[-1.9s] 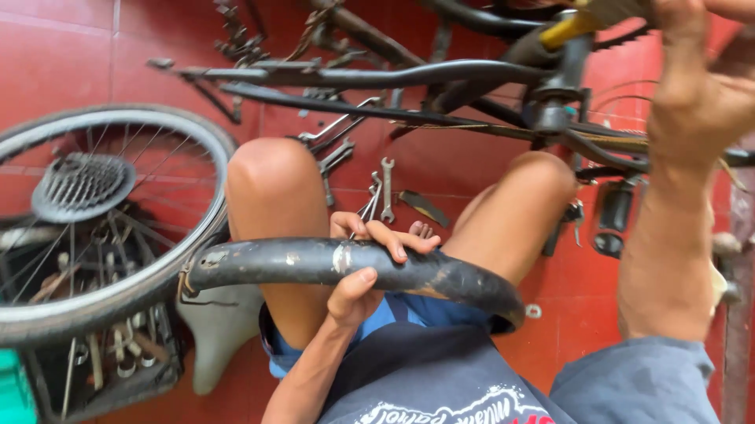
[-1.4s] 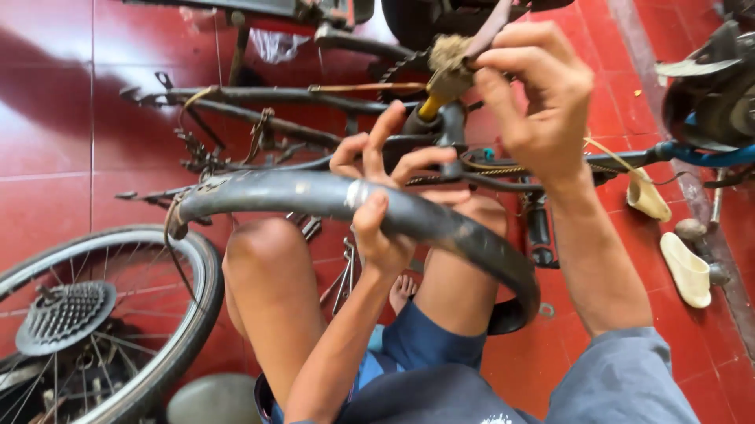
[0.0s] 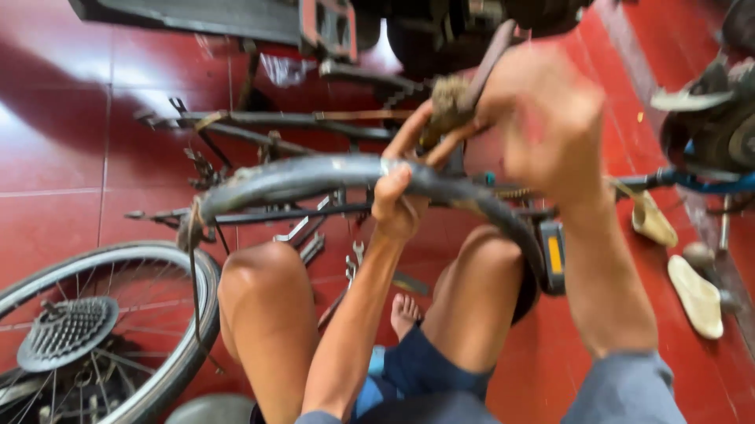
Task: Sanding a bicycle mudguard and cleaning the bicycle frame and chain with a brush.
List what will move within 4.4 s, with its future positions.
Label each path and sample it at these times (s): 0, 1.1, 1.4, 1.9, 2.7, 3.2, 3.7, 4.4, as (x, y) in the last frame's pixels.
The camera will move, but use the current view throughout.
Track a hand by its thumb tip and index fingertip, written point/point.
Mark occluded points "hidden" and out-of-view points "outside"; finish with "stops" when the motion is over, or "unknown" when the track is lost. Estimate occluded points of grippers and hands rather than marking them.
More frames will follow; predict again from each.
black curved bicycle mudguard: (377, 174) (350, 243) (327, 259) (336, 292) (329, 261) (343, 232) (356, 231) (349, 228)
folded piece of sandpaper: (490, 61) (488, 266) (441, 284) (435, 250) (425, 239) (435, 248) (435, 228) (445, 232)
left hand: (409, 172)/(436, 99) (343, 233)/(353, 204) (331, 243)/(334, 237) (386, 346)/(383, 264) (361, 258)/(351, 227) (405, 239)/(371, 213) (405, 258)/(374, 209) (413, 247)/(378, 204)
right hand: (484, 94)/(487, 91) (512, 269)/(495, 254) (440, 301)/(443, 284) (437, 256)/(431, 245) (424, 244)/(423, 236) (438, 255)/(434, 253) (444, 234)/(441, 237) (445, 236)/(445, 231)

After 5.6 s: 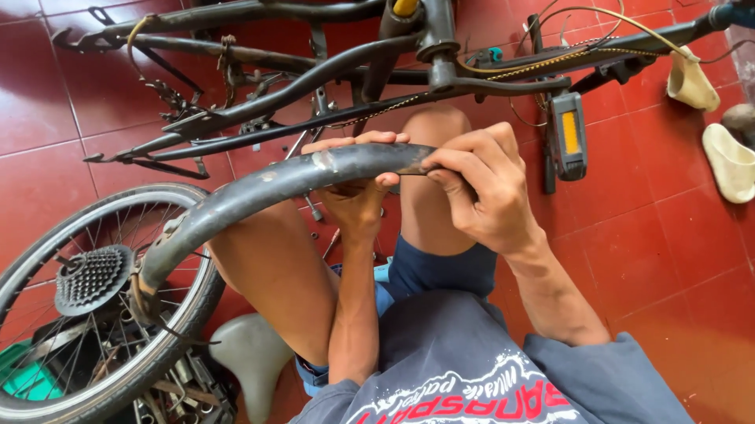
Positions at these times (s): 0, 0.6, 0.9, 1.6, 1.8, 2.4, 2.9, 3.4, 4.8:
folded piece of sandpaper: (432, 168) (425, 172) (423, 172) (408, 177) (401, 177) (399, 177) (423, 176) (423, 175) (441, 180)
right hand: (426, 165)/(421, 162) (424, 170)/(421, 168) (422, 169)/(420, 167) (408, 172)/(408, 169) (402, 176)/(404, 169) (401, 176)/(403, 169) (417, 171)/(418, 168) (418, 169)/(418, 164) (423, 170)/(420, 169)

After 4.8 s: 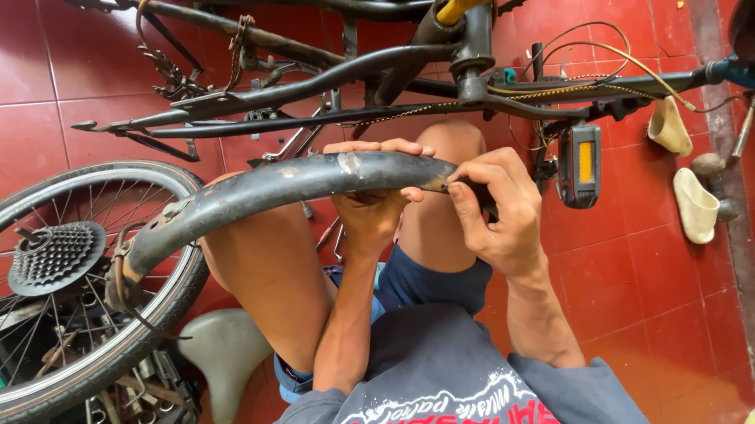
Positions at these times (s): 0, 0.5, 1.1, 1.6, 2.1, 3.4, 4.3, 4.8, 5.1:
folded piece of sandpaper: (470, 188) (468, 191) (471, 193) (470, 189) (469, 183) (457, 193) (462, 190) (453, 195) (462, 194)

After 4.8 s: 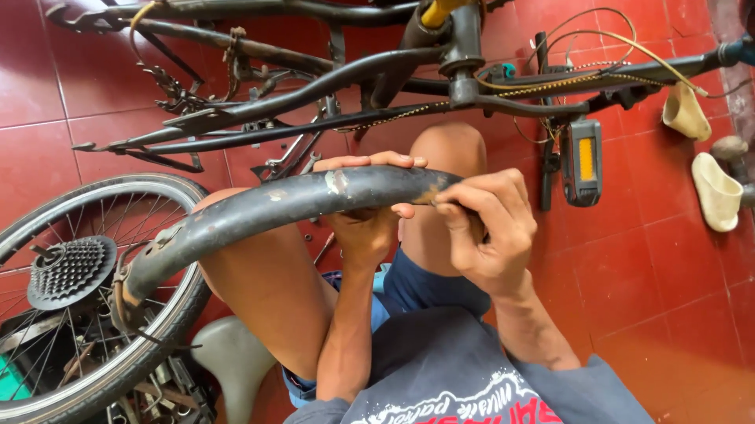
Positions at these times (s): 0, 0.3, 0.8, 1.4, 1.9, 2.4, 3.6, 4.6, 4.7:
folded piece of sandpaper: (444, 204) (453, 202) (441, 201) (425, 206) (437, 202) (449, 205) (456, 202) (445, 209) (427, 209)
left hand: (420, 213)/(368, 157) (417, 211)/(364, 157) (417, 212)/(363, 157) (420, 216)/(367, 159) (422, 214)/(370, 157) (423, 216)/(370, 160) (432, 220)/(391, 165) (425, 218)/(370, 162) (423, 219)/(369, 163)
right hand: (439, 200)/(440, 198) (446, 196)/(445, 194) (437, 195)/(434, 191) (424, 203)/(423, 199) (430, 203)/(431, 197) (439, 199)/(438, 195) (445, 191)/(442, 191) (439, 207)/(441, 202) (426, 209)/(429, 202)

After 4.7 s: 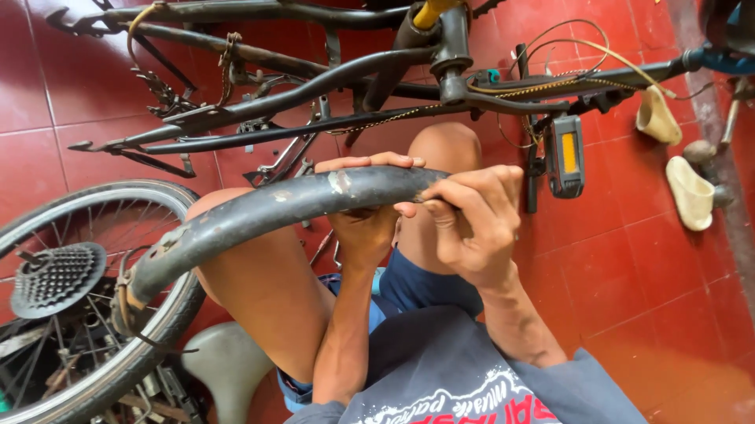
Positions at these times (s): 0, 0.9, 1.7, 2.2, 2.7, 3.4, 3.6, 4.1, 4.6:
black curved bicycle mudguard: (339, 190) (338, 191) (332, 175) (336, 192) (329, 186) (329, 190) (332, 191) (334, 193) (338, 196)
yellow-handled brush: (435, 11) (435, 11) (435, 11) (435, 11) (436, 143) (437, 277) (487, 159) (447, 184) (484, 187)
left hand: (421, 208)/(368, 156) (422, 206)/(367, 157) (390, 206)/(348, 171) (425, 208)/(371, 157) (407, 199)/(354, 164) (406, 213)/(353, 165) (402, 217)/(353, 166) (414, 215)/(356, 171) (418, 211)/(357, 172)
right hand: (424, 198)/(427, 192) (489, 233)/(500, 174) (366, 302)/(360, 302) (437, 259)/(411, 257) unknown

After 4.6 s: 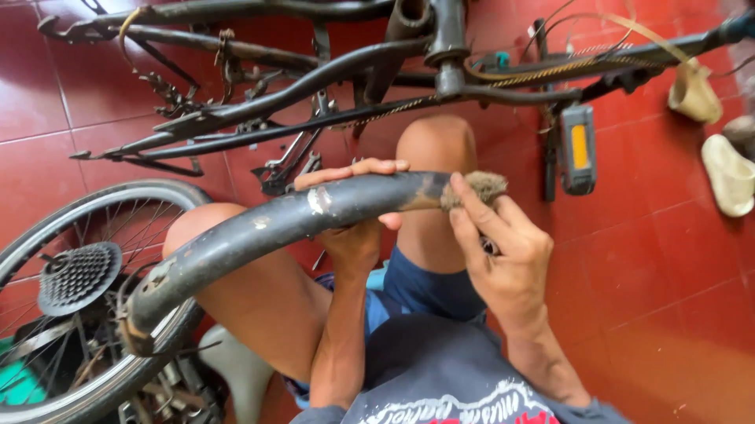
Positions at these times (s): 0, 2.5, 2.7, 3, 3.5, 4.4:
yellow-handled brush: (477, 194) hidden outside outside stops
folded piece of sandpaper: hidden hidden hidden (566, 49) (466, 223) (448, 206)
left hand: (405, 221)/(342, 180) (401, 229)/(342, 180) (403, 225)/(341, 181) (395, 227)/(337, 182) (402, 236)/(342, 186) (414, 232)/(346, 191)

